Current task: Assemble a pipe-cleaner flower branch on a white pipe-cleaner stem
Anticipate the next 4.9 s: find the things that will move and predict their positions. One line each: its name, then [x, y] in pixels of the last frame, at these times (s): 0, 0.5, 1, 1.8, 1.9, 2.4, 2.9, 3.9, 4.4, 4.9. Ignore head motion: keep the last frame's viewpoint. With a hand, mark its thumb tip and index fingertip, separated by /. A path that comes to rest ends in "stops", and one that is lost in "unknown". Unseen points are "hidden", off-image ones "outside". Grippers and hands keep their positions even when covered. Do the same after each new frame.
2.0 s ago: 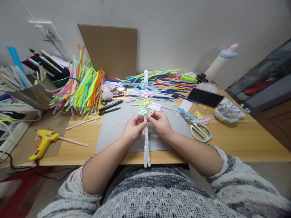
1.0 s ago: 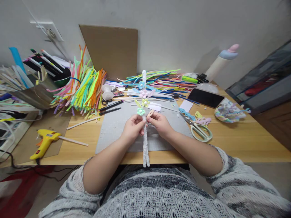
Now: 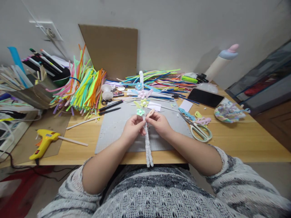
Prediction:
right hand: [146, 119]/[147, 120] [146, 118]/[147, 119] [147, 117]/[147, 119] [149, 114]/[149, 115] [149, 114]/[149, 115] [144, 120]/[144, 120] [150, 115]/[150, 117] [149, 115]/[149, 118] [150, 115]/[149, 117] [146, 119]/[146, 118]

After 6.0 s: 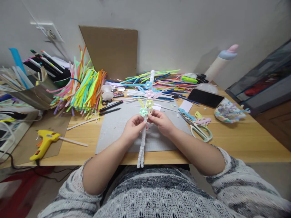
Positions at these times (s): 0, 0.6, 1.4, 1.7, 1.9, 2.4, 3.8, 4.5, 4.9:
right hand: [149, 116]/[148, 117] [152, 113]/[151, 114] [151, 114]/[152, 114] [151, 115]/[153, 116] [153, 122]/[154, 123] [151, 123]/[151, 122] [150, 121]/[150, 122] [149, 121]/[149, 120] [148, 119]/[150, 121]

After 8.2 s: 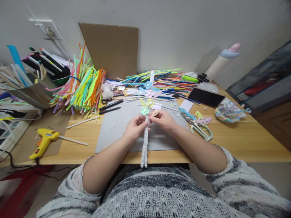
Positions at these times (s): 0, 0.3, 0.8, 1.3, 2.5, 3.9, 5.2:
white pipe-cleaner branch with pastel flowers: [147, 114] [146, 114] [147, 115] [148, 115] [137, 108] [154, 120] [151, 116]
left hand: [151, 122]/[148, 122] [150, 121]/[146, 121] [151, 122]/[146, 123] [150, 123]/[146, 122] [141, 116]/[138, 115] [145, 134]/[140, 134] [145, 132]/[140, 128]
right hand: [149, 118]/[152, 120] [150, 116]/[152, 119] [151, 116]/[151, 118] [151, 116]/[151, 118] [150, 121]/[148, 121] [150, 125]/[147, 125] [148, 123]/[146, 124]

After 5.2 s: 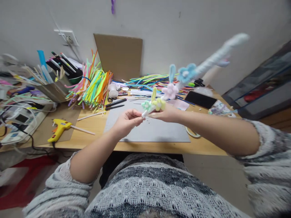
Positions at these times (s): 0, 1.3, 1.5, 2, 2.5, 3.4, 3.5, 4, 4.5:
white pipe-cleaner branch with pastel flowers: [149, 108] [154, 110] [149, 107] [154, 109] [145, 104] [145, 106] [142, 100] [136, 97] [140, 102]
left hand: [144, 119]/[140, 118] [153, 122]/[153, 124] [147, 119]/[145, 123] [150, 119]/[148, 121] [141, 112]/[141, 114] [142, 115]/[140, 117] [140, 110]/[138, 113] [139, 106]/[138, 108] [141, 109]/[140, 112]
right hand: [147, 115]/[145, 116] [142, 118]/[140, 120] [142, 116]/[141, 118] [146, 114]/[145, 114] [146, 117]/[145, 119] unknown

